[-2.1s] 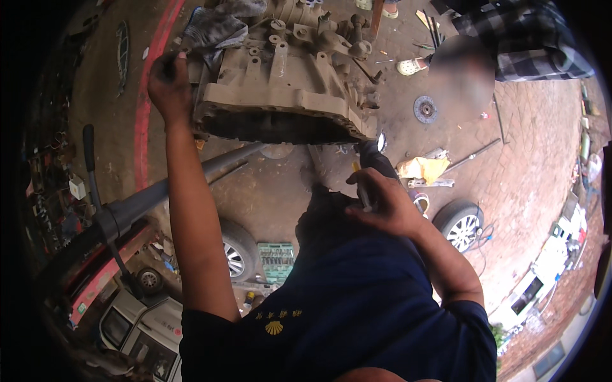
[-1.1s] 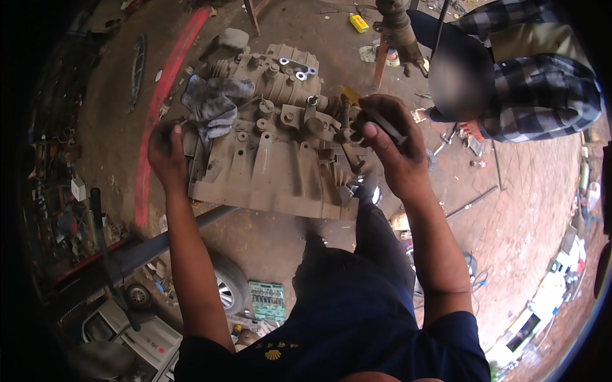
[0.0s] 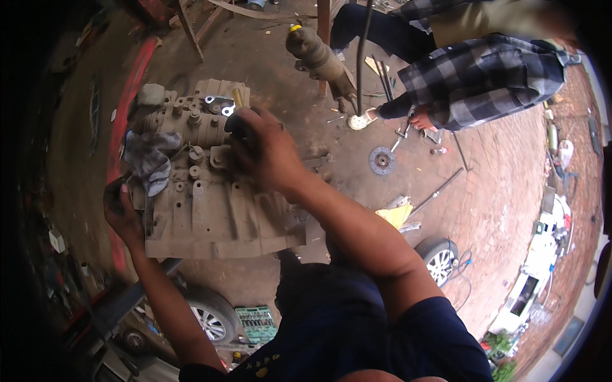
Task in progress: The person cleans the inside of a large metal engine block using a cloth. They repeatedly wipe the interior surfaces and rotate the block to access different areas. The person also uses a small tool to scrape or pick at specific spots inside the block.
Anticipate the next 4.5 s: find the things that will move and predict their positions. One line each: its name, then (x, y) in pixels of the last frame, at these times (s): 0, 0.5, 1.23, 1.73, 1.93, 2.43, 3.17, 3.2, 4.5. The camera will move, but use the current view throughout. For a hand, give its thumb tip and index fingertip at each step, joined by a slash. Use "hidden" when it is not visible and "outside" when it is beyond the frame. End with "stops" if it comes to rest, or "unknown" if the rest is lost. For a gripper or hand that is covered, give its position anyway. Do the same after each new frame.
small yellow-tipped metal tool: (238, 101) (249, 92) (246, 115) (244, 136) (223, 202) (150, 157) hidden hidden hidden
left hand: (122, 186)/(121, 180) (127, 179)/(126, 176) (130, 180)/(128, 175) (132, 180)/(128, 177) (132, 180)/(129, 176) (133, 177)/(131, 176) (129, 175)/(129, 175) (129, 175)/(128, 174) (132, 160)/(130, 161)
right hand: (235, 143)/(236, 121) (237, 129)/(246, 110) (252, 117)/(259, 100) (245, 200)/(243, 143) (227, 263)/(211, 185) (184, 213)/(155, 165) (307, 211)/(312, 185) (305, 214)/(310, 186) (247, 220)/(245, 198)

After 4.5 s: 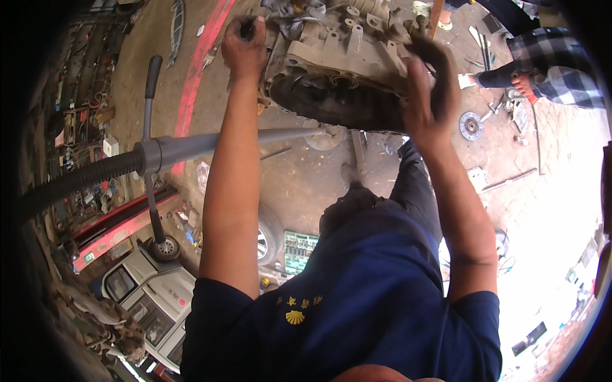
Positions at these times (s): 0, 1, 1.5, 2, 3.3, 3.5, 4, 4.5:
right hand: (413, 60)/(417, 42) (430, 100)/(430, 95) (430, 93)/(426, 94) (430, 95)/(427, 96) (425, 93)/(420, 96) (420, 101)/(416, 103) (425, 97)/(421, 102) (425, 97)/(421, 98)

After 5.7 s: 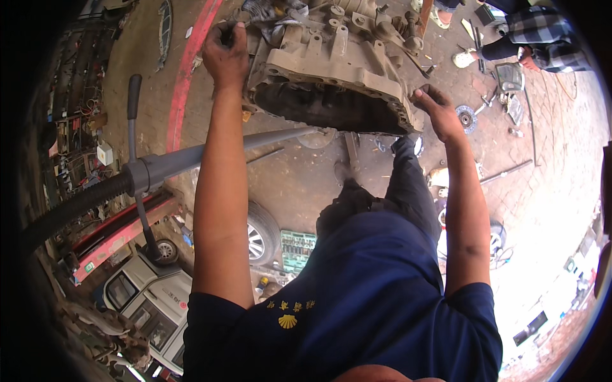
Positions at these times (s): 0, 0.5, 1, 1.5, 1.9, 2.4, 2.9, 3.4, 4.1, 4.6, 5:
left hand: (239, 24)/(234, 27) (241, 23)/(235, 27) (240, 24)/(235, 28) (240, 24)/(234, 27) (234, 28)/(231, 31) (232, 36)/(230, 36) (232, 39)/(231, 40) (232, 40)/(232, 39) (243, 26)/(239, 27) stops
right hand: (417, 92)/(412, 95) (416, 93)/(411, 92) (416, 93)/(412, 94) (416, 89)/(412, 91) (412, 94)/(413, 93) (407, 97)/(406, 100) (405, 104)/(405, 102) (406, 103)/(407, 104) (421, 92)/(421, 98) (422, 95)/(419, 96) (423, 101)/(420, 100)

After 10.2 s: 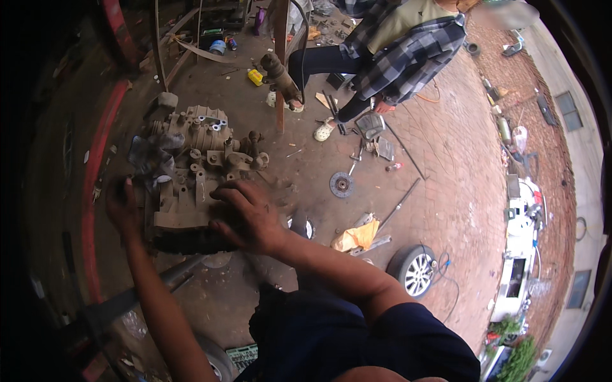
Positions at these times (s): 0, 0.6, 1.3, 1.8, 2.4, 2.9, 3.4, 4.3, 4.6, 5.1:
grey cloth work glove: (155, 156) (155, 156) (155, 156) (155, 156) (139, 163) (144, 277) (209, 294) (226, 313) (220, 291) (179, 241)
small yellow-tipped metal tool: hidden hidden hidden (171, 155) (191, 140) hidden hidden hidden hidden hidden
left hand: (126, 179)/(124, 179) (135, 179)/(132, 181) (128, 179)/(128, 179) (129, 181)/(128, 181) (128, 154)/(116, 147) (141, 285)/(121, 276) (212, 301)/(201, 293) (225, 321)/(210, 293) (237, 307)/(214, 289) (189, 246)/(169, 236)
right hand: (219, 222)/(220, 195) (230, 223)/(230, 204) (173, 172)/(179, 162) (186, 172)/(191, 161) (198, 153)/(202, 141) (182, 157)/(180, 144) (228, 302)/(217, 285) (236, 328)/(233, 321) (219, 306)/(223, 304) (305, 251)/(285, 253)

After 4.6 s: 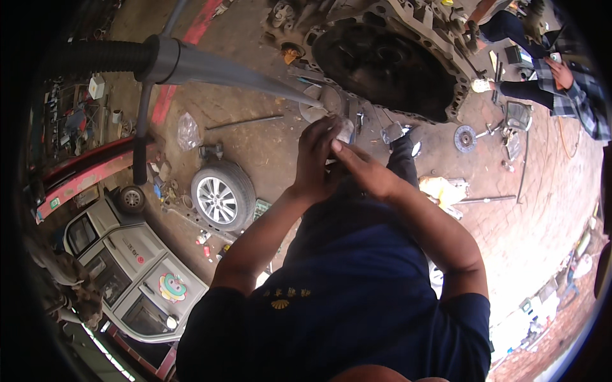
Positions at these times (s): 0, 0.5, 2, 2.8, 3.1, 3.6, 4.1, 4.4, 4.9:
grey cloth work glove: (342, 132) (348, 53) (361, 71) (343, 66) (336, 57) (349, 81) (360, 75) (380, 82) (393, 99)
left hand: (345, 159)/(338, 126) (348, 68)/(331, 46) (366, 91)/(367, 69) (358, 110)/(353, 74) (336, 95)/(335, 70) (341, 82)/(351, 74) (357, 91)/(359, 73) (372, 89)/(379, 71) (385, 102)/(393, 91)
right hand: (334, 145)/(326, 149) (463, 154)/(436, 143) (478, 89)/(464, 78) (469, 88)/(458, 77) (468, 89)/(456, 78) (463, 88)/(452, 80) (464, 83)/(454, 76) (467, 88)/(456, 79) (467, 88)/(454, 79)

